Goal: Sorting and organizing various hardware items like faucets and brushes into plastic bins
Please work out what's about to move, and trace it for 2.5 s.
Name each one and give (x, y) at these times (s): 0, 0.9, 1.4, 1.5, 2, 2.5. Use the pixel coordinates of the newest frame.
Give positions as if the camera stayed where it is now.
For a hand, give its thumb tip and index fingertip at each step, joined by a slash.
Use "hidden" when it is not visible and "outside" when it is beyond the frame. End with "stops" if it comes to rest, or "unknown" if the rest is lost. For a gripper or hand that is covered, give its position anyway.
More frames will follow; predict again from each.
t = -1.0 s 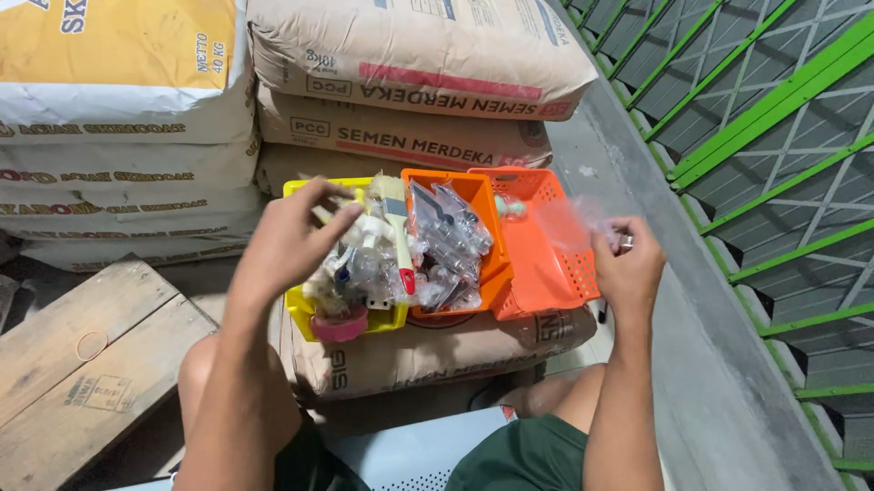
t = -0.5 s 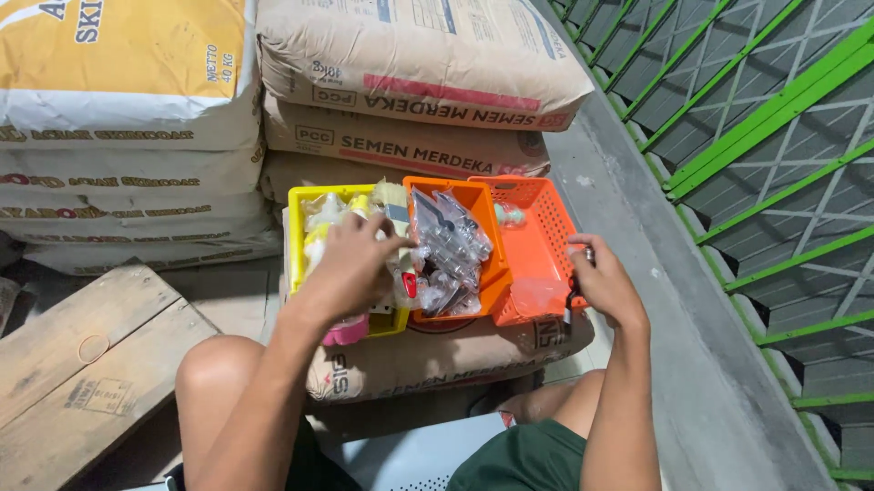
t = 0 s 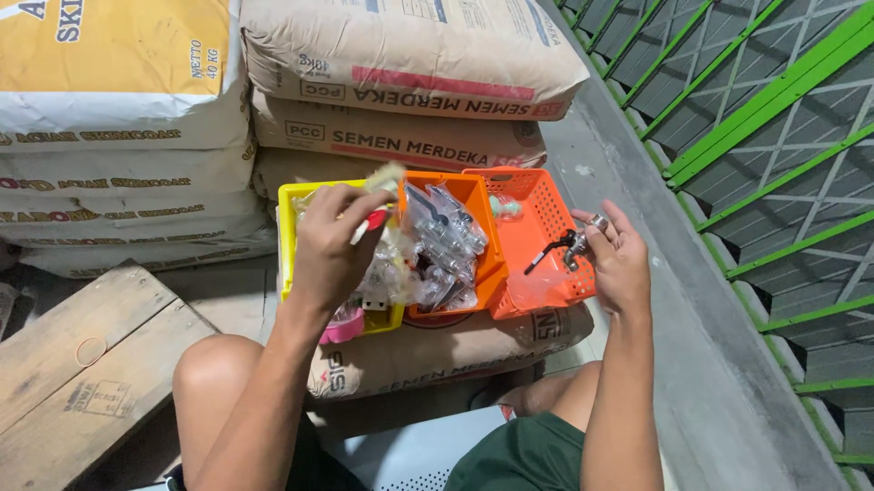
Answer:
paintbrush with red-tipped cream handle: (378, 200) (408, 220) (386, 205) (403, 215) (387, 203) (400, 210)
metal faucet with black lever: (574, 244) (498, 227) (485, 226) (491, 227) (468, 228) (491, 205)
left hand: (380, 216)/(392, 200) (423, 222)/(429, 221) (402, 211)/(409, 212) (411, 217)/(418, 210) (410, 207)/(415, 200) (415, 209)/(427, 210)
right hand: (587, 232)/(603, 206) (493, 226)/(497, 215) (503, 225)/(501, 220) (507, 223)/(503, 219) (493, 223)/(481, 222) (502, 227)/(505, 219)

